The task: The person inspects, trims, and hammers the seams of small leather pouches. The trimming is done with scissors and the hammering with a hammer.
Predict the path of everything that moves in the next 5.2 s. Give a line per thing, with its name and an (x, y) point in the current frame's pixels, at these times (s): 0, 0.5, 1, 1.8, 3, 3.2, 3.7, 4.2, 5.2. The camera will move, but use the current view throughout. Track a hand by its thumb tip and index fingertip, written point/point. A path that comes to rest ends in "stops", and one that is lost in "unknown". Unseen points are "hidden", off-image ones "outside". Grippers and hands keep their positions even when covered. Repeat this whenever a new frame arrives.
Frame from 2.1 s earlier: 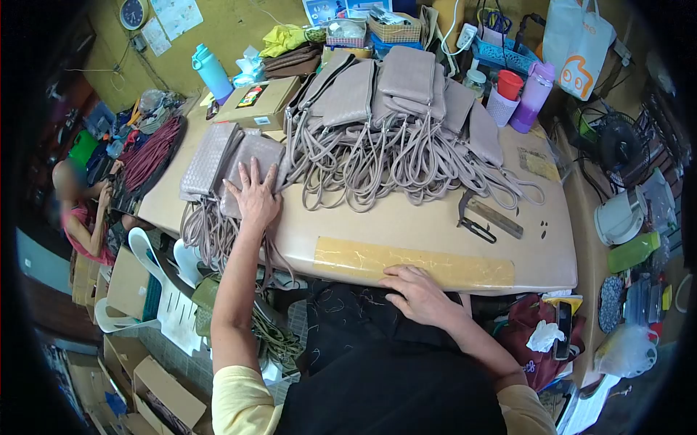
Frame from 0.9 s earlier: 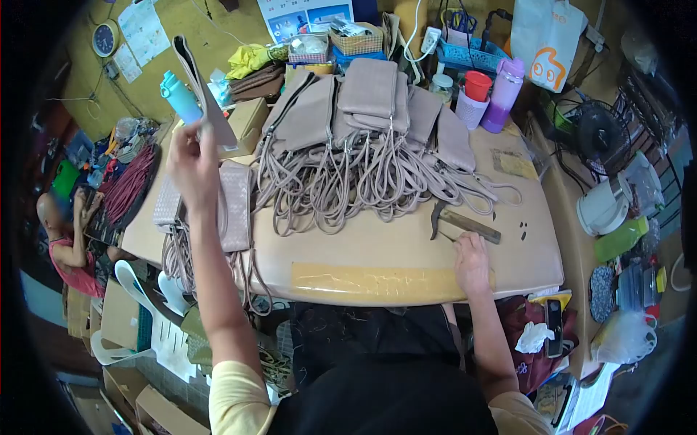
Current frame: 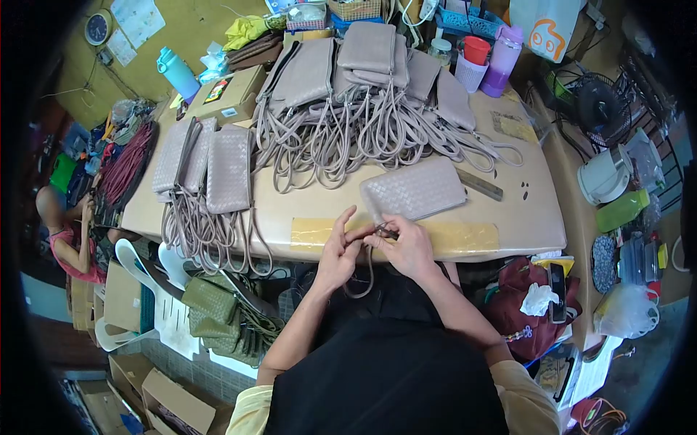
taupe woven leather pouch with wrist strap: (414, 191) (360, 181) (351, 197) (355, 223) (354, 224) (353, 224) (355, 224) (367, 205) (389, 211)
black thread snips: (455, 198) (441, 198) (436, 198) (499, 229) hidden hidden (421, 235) (438, 218) (438, 176)
left hand: (359, 242)/(352, 209) (396, 226)/(381, 192) (406, 211)/(406, 207) (407, 233)/(407, 227) (407, 229)/(406, 225) (401, 223)/(399, 222) (403, 227)/(400, 226) (373, 218)/(376, 204) (356, 191)/(350, 192)
right hand: (372, 237)/(385, 218) (410, 220)/(402, 206) (415, 215)/(413, 213) (477, 243)/(469, 239) (417, 247)/(417, 242) (423, 280)/(420, 271) (419, 240)/(427, 232) (418, 219)/(410, 195) (405, 170)/(407, 183)

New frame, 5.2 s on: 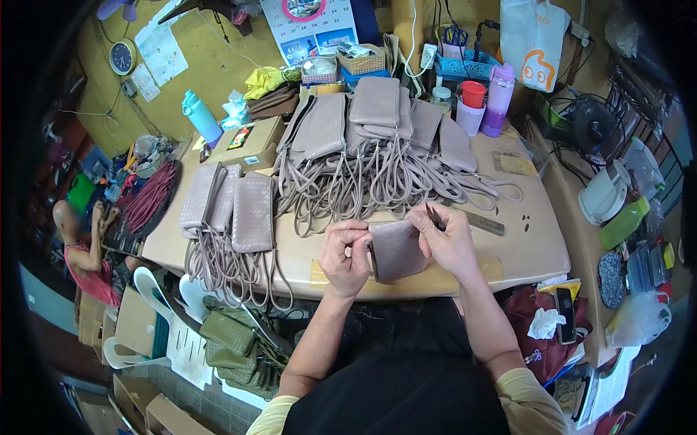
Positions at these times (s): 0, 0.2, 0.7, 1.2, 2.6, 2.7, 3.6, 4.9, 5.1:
taupe woven leather pouch with wrist strap: (396, 249) (399, 246) (395, 244) (399, 241) (397, 257) (398, 249) (403, 236) (392, 225) (398, 231)
black thread snips: (436, 217) (437, 214) (428, 213) (433, 208) (406, 240) (405, 240) (403, 245) (435, 234) (438, 229)
left hand: (369, 234)/(364, 234) (381, 243)/(364, 238) (378, 227)/(368, 215) (361, 221)/(362, 222) (384, 245)/(379, 230) (385, 244)/(381, 229) (374, 246)/(369, 219) (400, 235)/(399, 226) (394, 235)/(394, 234)
right hand: (409, 214)/(411, 225) (415, 206)/(414, 219) (409, 205)/(410, 217) (410, 204)/(411, 209) (394, 244)/(392, 229) (393, 240)/(394, 230) (384, 248)/(389, 223) (402, 245)/(407, 235) (420, 236)/(418, 237)

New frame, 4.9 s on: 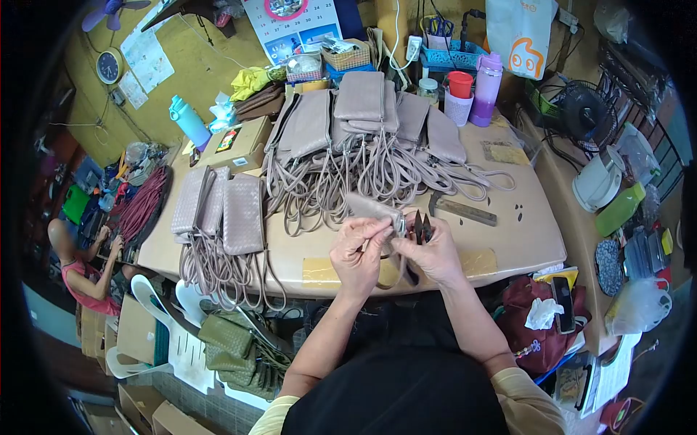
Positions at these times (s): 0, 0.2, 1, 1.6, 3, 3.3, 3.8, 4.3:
taupe woven leather pouch with wrist strap: (378, 221) (385, 227) (350, 266) (371, 271) (403, 304) (397, 311) (401, 304) (398, 300)
black thread snips: (423, 228) (426, 223) (430, 262) (415, 259) hidden (426, 261) (417, 251) (420, 255)
left hand: (387, 230)/(385, 222) (381, 231)/(382, 229) (401, 254)/(398, 255) (377, 250)/(380, 239) (372, 280)/(390, 265) (383, 282)/(396, 275) (395, 273)/(397, 261) (389, 261)/(385, 261)
right hand: (390, 241)/(394, 231) (407, 231)/(405, 232) (424, 266)/(425, 263) (410, 263)/(410, 253) (431, 270)/(418, 254) (406, 271)/(414, 276) (401, 259)/(404, 265) (410, 266)/(417, 248)

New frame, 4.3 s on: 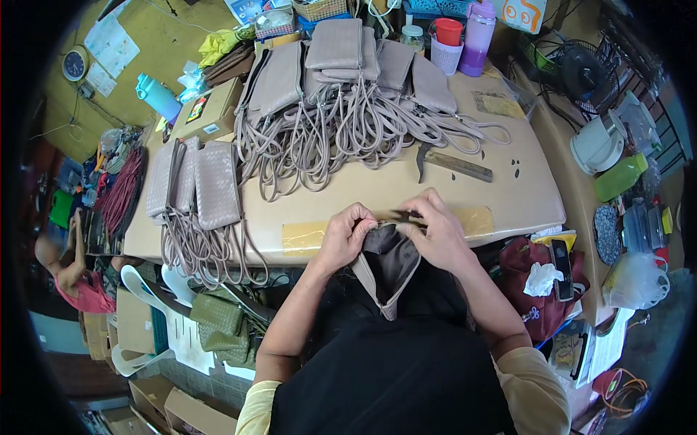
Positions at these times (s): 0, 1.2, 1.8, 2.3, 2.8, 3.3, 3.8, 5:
black thread snips: (408, 216) (406, 217) (402, 212) (394, 233) (392, 235) (393, 236) (437, 219) (386, 220)
left hand: (374, 222)/(370, 223) (369, 243)/(373, 220) (371, 229)/(368, 227) (372, 233)/(370, 231) (374, 230)/(370, 233) (374, 229)/(371, 232) (294, 223)/(305, 231) (367, 232)/(365, 228)
right hand: (398, 229)/(405, 208) (389, 224)/(396, 221) (393, 224)/(403, 210) (392, 241)/(396, 230) (391, 244)/(397, 230) (392, 244)/(399, 230) (415, 223)/(426, 207) (370, 229)/(378, 222)

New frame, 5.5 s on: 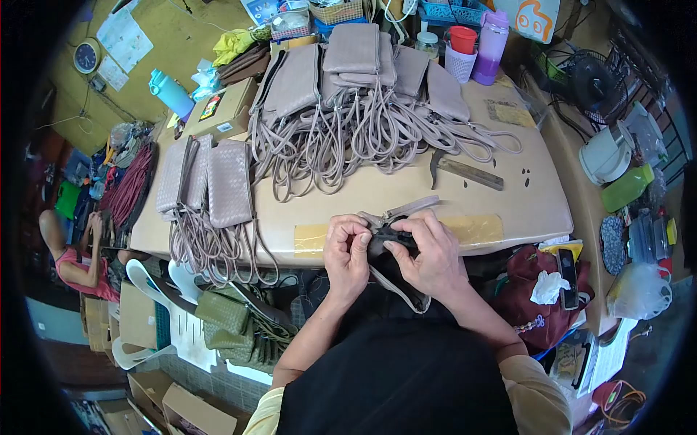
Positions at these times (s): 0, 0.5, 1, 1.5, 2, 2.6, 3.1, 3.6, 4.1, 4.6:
taupe woven leather pouch with wrist strap: (394, 270) (393, 270) (388, 272) (395, 272) (400, 281) (403, 265) (407, 272) (408, 273) (406, 276) (399, 267)
black thread snips: (394, 236) (434, 225) (406, 235) (416, 227) (420, 246) (462, 225) (436, 222) (431, 231) (427, 235) (436, 226)
left hand: (368, 232)/(366, 235) (341, 224)/(346, 226) (377, 234)/(370, 215) (385, 228)/(373, 215) (383, 229)/(372, 212) (380, 220)/(382, 213) (404, 239)/(406, 225) (399, 231)/(394, 227) (398, 232)/(394, 231) (357, 209)/(353, 213)
right hand: (392, 243)/(400, 227) (408, 231)/(416, 223) (404, 236)/(397, 223) (401, 229)/(399, 225) (407, 244)/(408, 234) (426, 229)/(435, 227) (413, 228)/(418, 231) (423, 239)/(430, 226) (419, 244)/(425, 232) (413, 235)/(419, 230)

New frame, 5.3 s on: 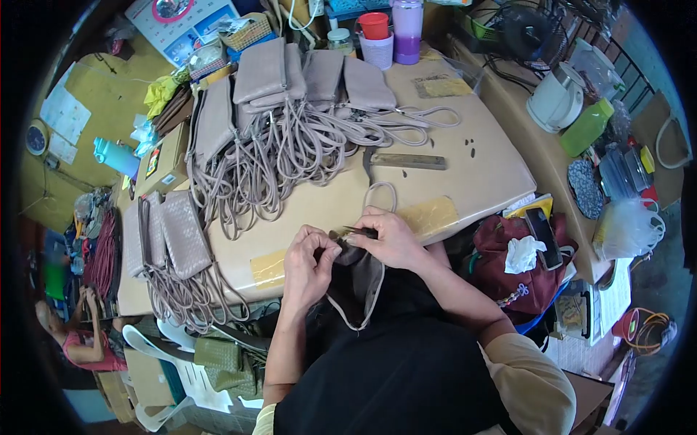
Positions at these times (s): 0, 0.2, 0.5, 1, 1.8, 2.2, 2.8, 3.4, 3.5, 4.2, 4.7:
taupe woven leather pouch with wrist strap: (356, 281) (351, 279) (347, 284) (339, 281) (326, 273) (325, 273) (347, 270) (337, 241) (338, 243) (330, 237) (323, 236)
black thread snips: (364, 232) (366, 234) (363, 231) (364, 243) (400, 183) stops
left hand: (335, 250)/(332, 251) (250, 240)/(267, 260) (312, 248)/(334, 243) (308, 246)/(322, 250) (306, 251)/(310, 238) (287, 251)/(295, 256) (323, 261)/(321, 243) (273, 248)/(270, 229) (271, 246)/(271, 230) (269, 238)/(269, 229) (249, 245)/(260, 236)
right hand: (352, 242)/(358, 234) (357, 247)/(360, 236) (349, 256)/(347, 243) (365, 235)/(364, 226) (356, 235)/(352, 223) (346, 242)/(353, 237) (339, 222)/(329, 220) (387, 220)/(374, 199) (384, 217)/(373, 198) (377, 198)/(378, 201) (375, 200)/(379, 189)

